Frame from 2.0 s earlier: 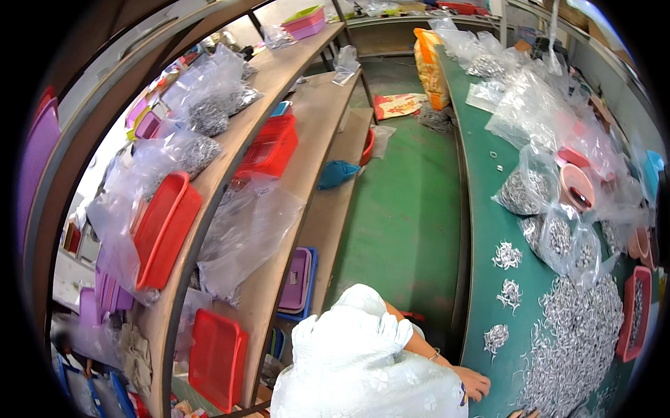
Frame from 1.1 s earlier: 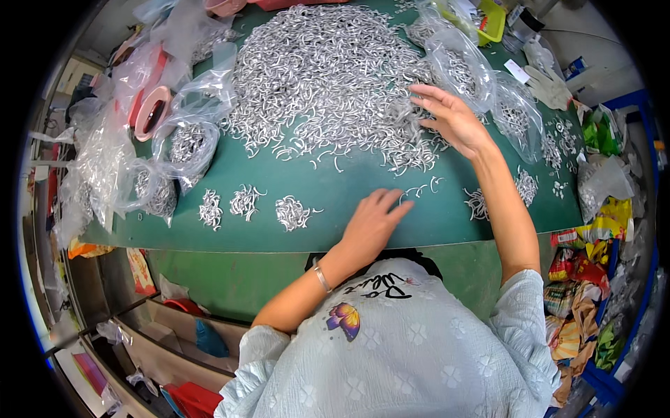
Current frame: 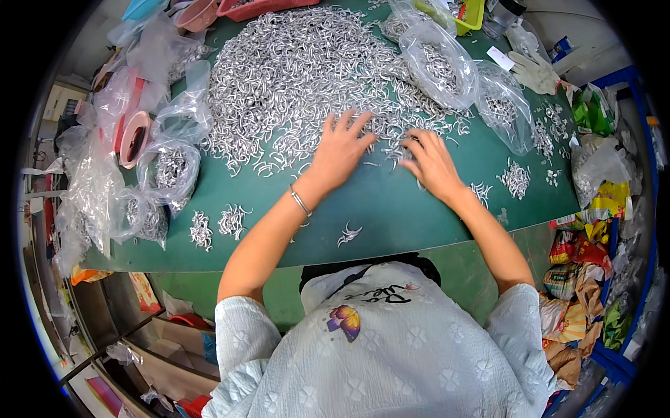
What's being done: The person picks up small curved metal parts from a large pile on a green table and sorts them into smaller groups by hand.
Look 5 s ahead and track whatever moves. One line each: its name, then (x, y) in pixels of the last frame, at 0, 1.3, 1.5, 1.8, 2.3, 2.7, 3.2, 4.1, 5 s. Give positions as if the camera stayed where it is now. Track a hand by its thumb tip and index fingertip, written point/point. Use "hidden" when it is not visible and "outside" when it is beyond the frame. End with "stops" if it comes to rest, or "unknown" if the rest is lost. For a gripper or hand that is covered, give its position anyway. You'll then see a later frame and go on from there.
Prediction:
small curved metal part: hidden hidden hidden hidden hidden hidden hidden (409, 169) (393, 180)
left hand: (360, 145)/(371, 138) (295, 134)/(300, 124) (274, 139)/(283, 128) (333, 180)/(332, 163) (355, 245)/(358, 227) (359, 242)/(361, 229) (346, 185)/(347, 172) (362, 243)/(366, 230) (363, 237)/(366, 222)
right hand: (401, 164)/(403, 142) (359, 165)/(351, 153) (389, 156)/(380, 152) (375, 163)/(370, 148) (360, 183)/(356, 171) (369, 181)/(371, 172) (377, 207)/(380, 204) (406, 174)/(409, 165) (395, 186)/(397, 176)

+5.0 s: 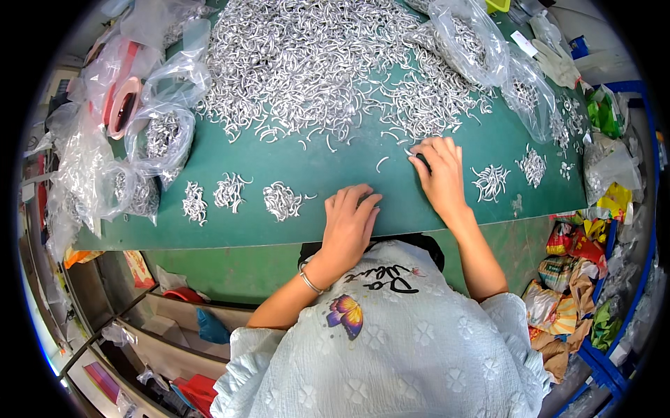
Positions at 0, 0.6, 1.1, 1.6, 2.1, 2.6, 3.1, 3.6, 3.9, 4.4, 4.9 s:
left hand: (374, 213)/(379, 196) (369, 219)/(370, 198) (373, 218)/(380, 200) (377, 220)/(383, 205) (374, 220)/(380, 208) (376, 221)/(385, 209) (374, 225)/(387, 209) (380, 226)/(393, 210) (393, 221)/(405, 203) (385, 224)/(397, 210) (394, 223)/(407, 203)
right hand: (411, 160)/(415, 150) (403, 147)/(409, 141) (401, 187)/(406, 175) (425, 166)/(434, 150) (401, 147)/(415, 121) (373, 158)/(365, 137) (402, 144)/(405, 133) (402, 200)/(405, 196) (427, 127)/(439, 105) (406, 132)/(411, 126) (417, 143)/(420, 137)

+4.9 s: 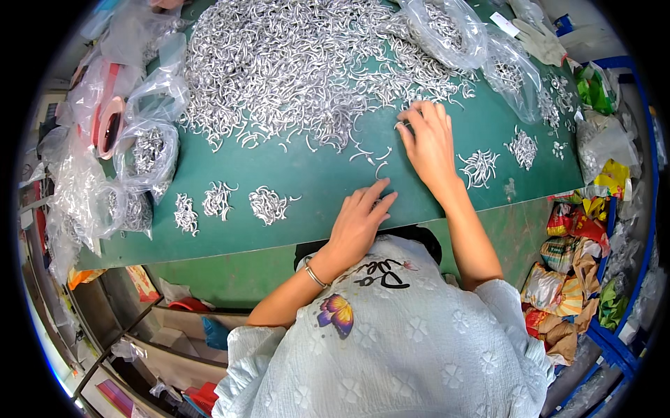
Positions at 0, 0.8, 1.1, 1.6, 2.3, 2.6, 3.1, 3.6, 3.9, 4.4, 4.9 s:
left hand: (384, 217)/(394, 196) (384, 216)/(391, 194) (384, 217)/(394, 197) (390, 218)/(398, 197) (386, 211)/(394, 202) (387, 212)/(396, 203) (382, 219)/(392, 208) (369, 220)/(391, 208) (371, 219)/(391, 207) (386, 210)/(391, 190) (382, 215)/(394, 202)
right hand: (399, 135)/(402, 128) (399, 174)/(399, 170) (410, 126)/(414, 121) (405, 129)/(418, 105) (395, 111)/(404, 87) (382, 143)/(385, 119) (382, 157)/(380, 124) (394, 115)/(394, 103) (427, 114)/(428, 111) (387, 161)/(383, 145) (395, 108)/(393, 96)

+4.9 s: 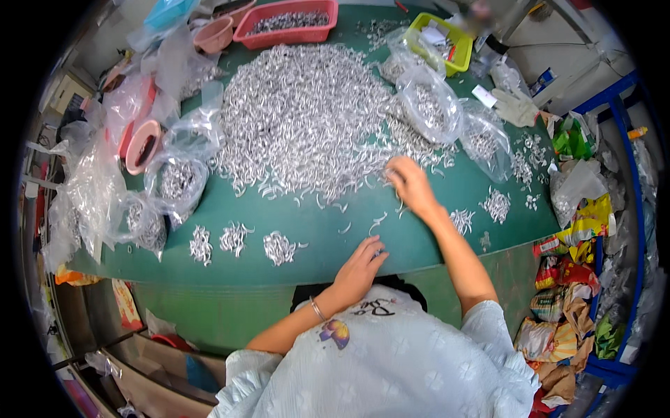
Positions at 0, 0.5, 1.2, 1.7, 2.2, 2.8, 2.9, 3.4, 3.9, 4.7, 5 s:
small curved metal part: hidden hidden (378, 195) (370, 193) (379, 226) hidden hidden hidden hidden hidden hidden
left hand: (374, 268)/(384, 257) (377, 267)/(387, 257) (376, 267)/(386, 256) (369, 268)/(380, 257) (371, 263)/(375, 247) (368, 268)/(382, 255) (368, 269)/(381, 256) (368, 268)/(380, 255) (369, 267)/(380, 256) (371, 266)/(382, 253) (358, 254)/(352, 233)
right hand: (388, 177)/(387, 167) (365, 200)/(361, 190) (378, 198)/(380, 191) (375, 198)/(376, 195) (386, 232)/(386, 224) (377, 194)/(389, 165) (369, 208)/(374, 178) (380, 175)/(377, 160) (377, 178)/(378, 170) (378, 158)/(377, 150) (398, 179)/(403, 157)

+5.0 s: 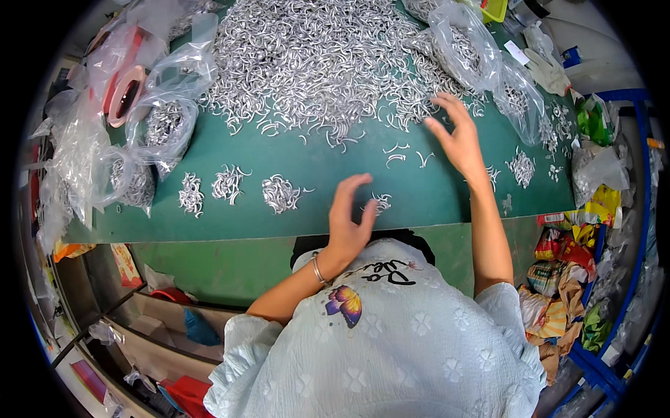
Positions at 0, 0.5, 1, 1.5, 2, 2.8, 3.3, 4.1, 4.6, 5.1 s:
small curved metal part: hidden hidden hidden (413, 136) (412, 164) (407, 165) (322, 171) hidden hidden hidden
left hand: (372, 202)/(368, 178) (366, 224)/(372, 202) (376, 220)/(380, 199) (372, 213)/(378, 196) (367, 205)/(371, 188) (366, 203)/(371, 185) (297, 214)/(293, 201) (309, 172)/(308, 154) (307, 183)/(303, 172) (305, 187)/(304, 174)
right hand: (423, 122)/(430, 99) (424, 121)/(427, 102) (400, 136)/(406, 131) (420, 142)/(423, 135) (422, 163)/(421, 160) (409, 171)/(412, 163) (324, 179)/(325, 170) (385, 130)/(377, 113) (328, 154)/(322, 137) (330, 136)/(331, 130)

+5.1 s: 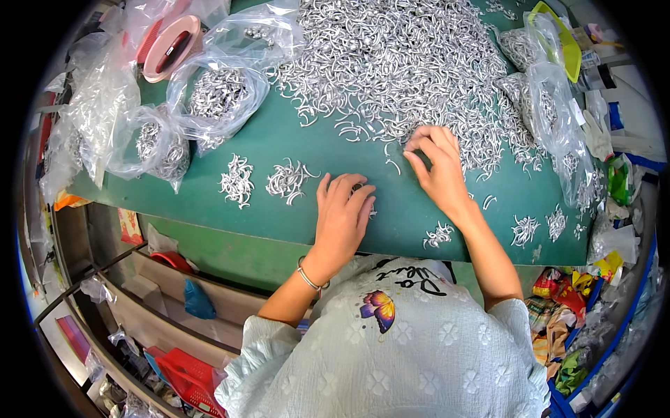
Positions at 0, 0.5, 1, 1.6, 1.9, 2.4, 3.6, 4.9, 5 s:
small curved metal part: (405, 146) (395, 173) hidden hidden hidden hidden hidden hidden hidden
small curved metal part: hidden hidden hidden (376, 137) (385, 182) (398, 209) hidden hidden hidden
left hand: (369, 202)/(372, 190) (363, 194)/(366, 176) (350, 155)/(352, 138) (356, 179)/(366, 163) (363, 183)/(366, 175) (357, 189)/(367, 177) (397, 256)/(397, 252) (369, 206)/(368, 202) (373, 208)/(373, 204)
right hand: (407, 156)/(410, 151) (398, 188)/(400, 183) (394, 154)/(403, 155) (381, 143)/(382, 135) (390, 189)/(389, 181) (407, 213)/(408, 209) (366, 184)/(367, 178) (385, 134)/(388, 129) (389, 136)/(393, 130)

